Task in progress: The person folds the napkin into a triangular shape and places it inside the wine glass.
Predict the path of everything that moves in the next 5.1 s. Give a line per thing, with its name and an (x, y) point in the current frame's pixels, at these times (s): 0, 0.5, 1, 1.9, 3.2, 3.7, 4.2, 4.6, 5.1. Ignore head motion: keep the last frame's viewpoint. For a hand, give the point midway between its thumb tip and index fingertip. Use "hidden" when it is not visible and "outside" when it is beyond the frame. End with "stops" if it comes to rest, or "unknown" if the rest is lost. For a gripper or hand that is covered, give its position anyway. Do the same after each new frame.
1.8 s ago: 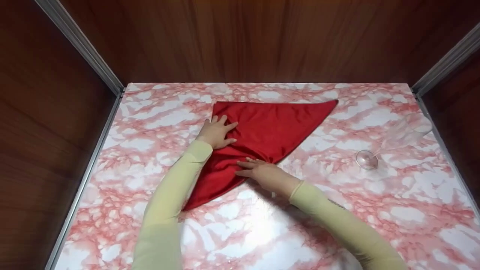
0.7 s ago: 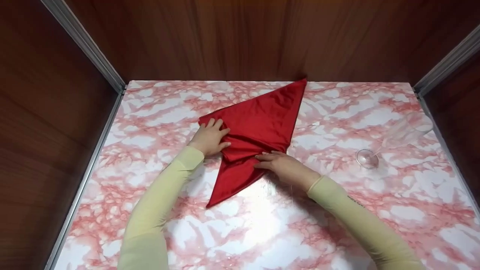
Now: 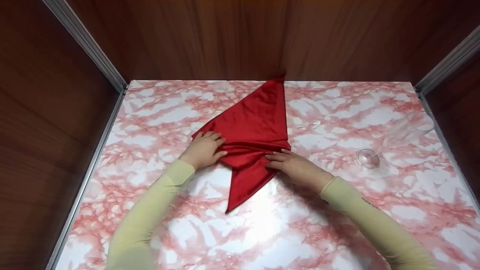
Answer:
red satin napkin: (253, 142) (252, 145) (254, 143) (254, 146) (246, 156) (246, 156) (246, 155) (249, 154) (261, 151)
left hand: (230, 144) (233, 154) (248, 135) (246, 136) (222, 157) (219, 155) (216, 153) (221, 155) (234, 164)
right hand: (277, 165) (273, 170) (259, 178) (264, 182) (299, 173) (293, 179) (291, 186) (297, 180) (312, 167)

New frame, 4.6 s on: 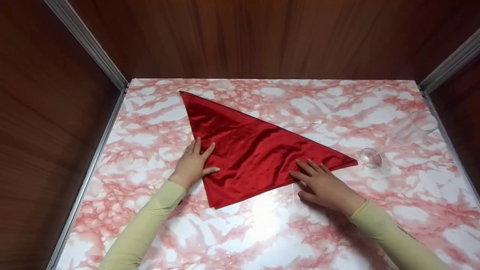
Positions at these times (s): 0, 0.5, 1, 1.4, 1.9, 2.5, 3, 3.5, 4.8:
red satin napkin: (249, 153) (262, 150) (266, 149) (267, 148) stops
left hand: (221, 154) (234, 163) (246, 174) (255, 180) (263, 178) (265, 184) (270, 164) (273, 126) (205, 122)
right hand: (297, 180) (313, 166) (305, 171) (285, 192) (280, 203) (275, 204) (279, 174) (275, 128) (335, 119)

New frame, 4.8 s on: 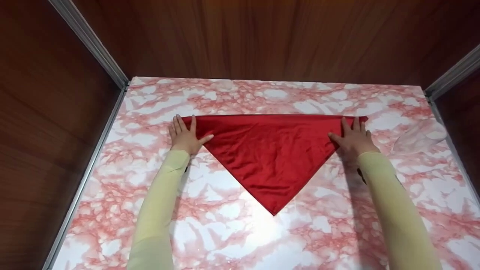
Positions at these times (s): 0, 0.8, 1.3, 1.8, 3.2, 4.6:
left hand: (207, 123) (235, 147) (258, 174) (269, 194) (274, 211) (277, 195)
right hand: (339, 123) (337, 128) (336, 132) (314, 155) (277, 206) (280, 198)

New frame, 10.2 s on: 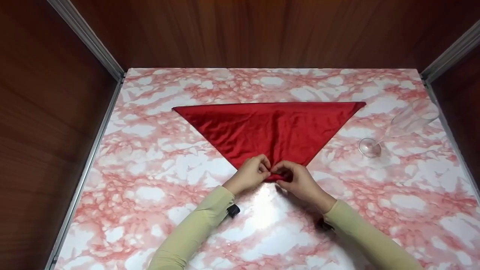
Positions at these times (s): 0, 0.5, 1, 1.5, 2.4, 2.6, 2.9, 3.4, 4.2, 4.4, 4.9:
right hand: (277, 174) (279, 173) (281, 170) (281, 170) (281, 165) (281, 165) (281, 164) (281, 164) (279, 163) (281, 161) (283, 158)

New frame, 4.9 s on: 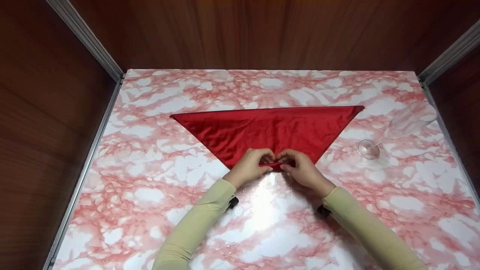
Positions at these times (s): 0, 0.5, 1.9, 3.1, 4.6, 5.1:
left hand: (277, 162) (277, 157) (275, 155) (274, 151) (272, 144) (275, 147)
right hand: (282, 160) (282, 159) (282, 153) (281, 152) (280, 148) (280, 146)

